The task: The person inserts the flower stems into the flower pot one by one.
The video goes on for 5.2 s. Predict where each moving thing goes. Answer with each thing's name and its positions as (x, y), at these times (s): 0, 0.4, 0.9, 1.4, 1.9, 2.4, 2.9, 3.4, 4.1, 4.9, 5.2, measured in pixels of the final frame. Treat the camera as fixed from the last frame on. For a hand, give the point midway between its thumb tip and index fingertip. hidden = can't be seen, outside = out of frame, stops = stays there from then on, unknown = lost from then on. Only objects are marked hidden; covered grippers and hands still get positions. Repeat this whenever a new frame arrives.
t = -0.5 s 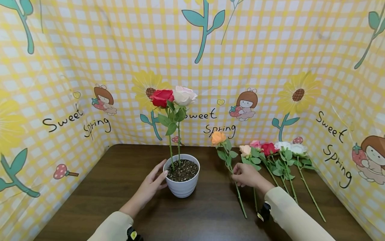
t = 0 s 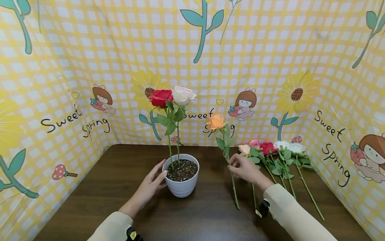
orange rose: (226, 151) (225, 142) (222, 129) (217, 119) (211, 112) (210, 107) (203, 114) (193, 119) (190, 120) stops
right hand: (222, 165) (219, 159) (213, 147) (207, 141) (201, 134) (196, 129) (188, 132) (182, 135) (180, 142) (176, 141) (178, 144)

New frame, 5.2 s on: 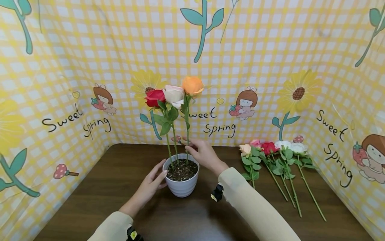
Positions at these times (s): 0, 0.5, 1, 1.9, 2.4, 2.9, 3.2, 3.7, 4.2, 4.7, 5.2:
orange rose: (188, 118) (190, 122) (193, 127) (185, 123) (187, 123) stops
right hand: (178, 144) (179, 150) (180, 151) (176, 153) (176, 152) (178, 151) (184, 153) (199, 156) (218, 164) (238, 172) (244, 178)

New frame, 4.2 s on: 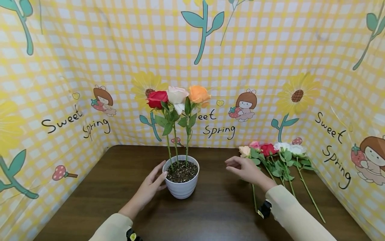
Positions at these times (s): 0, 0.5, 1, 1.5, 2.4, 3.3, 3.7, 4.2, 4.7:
pale peach rose: (246, 155) (246, 155) (246, 155) (250, 173) (250, 165) (242, 147) (234, 138) (223, 129) (211, 123)
right hand: (218, 165) (238, 174) (244, 180) (243, 183) (241, 174) (233, 163) (225, 157) (214, 148) (203, 143)

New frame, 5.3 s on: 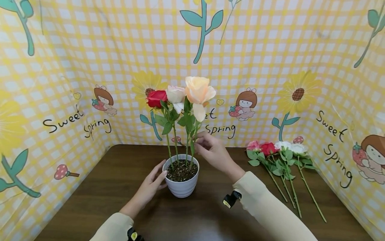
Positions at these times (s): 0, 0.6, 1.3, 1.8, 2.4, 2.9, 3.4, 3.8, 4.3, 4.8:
pale peach rose: (194, 121) (182, 128) (176, 132) (175, 137) (175, 139) stops
right hand: (188, 143) (176, 145) (172, 146) (172, 152) (173, 155) (173, 156) (175, 158) (175, 157) (181, 157) (206, 160)

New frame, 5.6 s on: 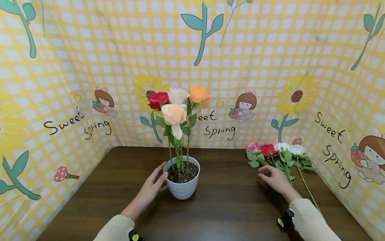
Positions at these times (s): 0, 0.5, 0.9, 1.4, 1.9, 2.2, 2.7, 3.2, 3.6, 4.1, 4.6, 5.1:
bright pink rose: (264, 165) (264, 165) (265, 168) (264, 168) (260, 162) (254, 160) (245, 151) (232, 143) (222, 139) (207, 136) (183, 134) (177, 138)
right hand: (251, 172) (262, 176) (260, 177) (260, 180) (254, 176) (249, 174) (237, 169) (225, 164) (213, 161) (199, 152) (182, 155) (173, 156)

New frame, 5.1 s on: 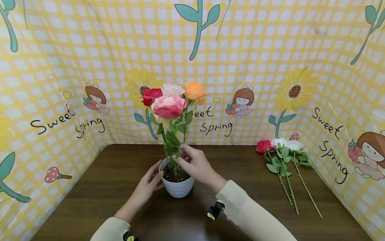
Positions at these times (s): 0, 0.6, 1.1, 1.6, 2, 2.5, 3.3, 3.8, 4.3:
bright pink rose: (171, 138) (169, 138) (168, 140) (167, 144) (166, 145) (169, 145) (164, 145) stops
right hand: (168, 155) (166, 155) (164, 159) (163, 161) (162, 163) (165, 165) (162, 166) (162, 167) (172, 165)

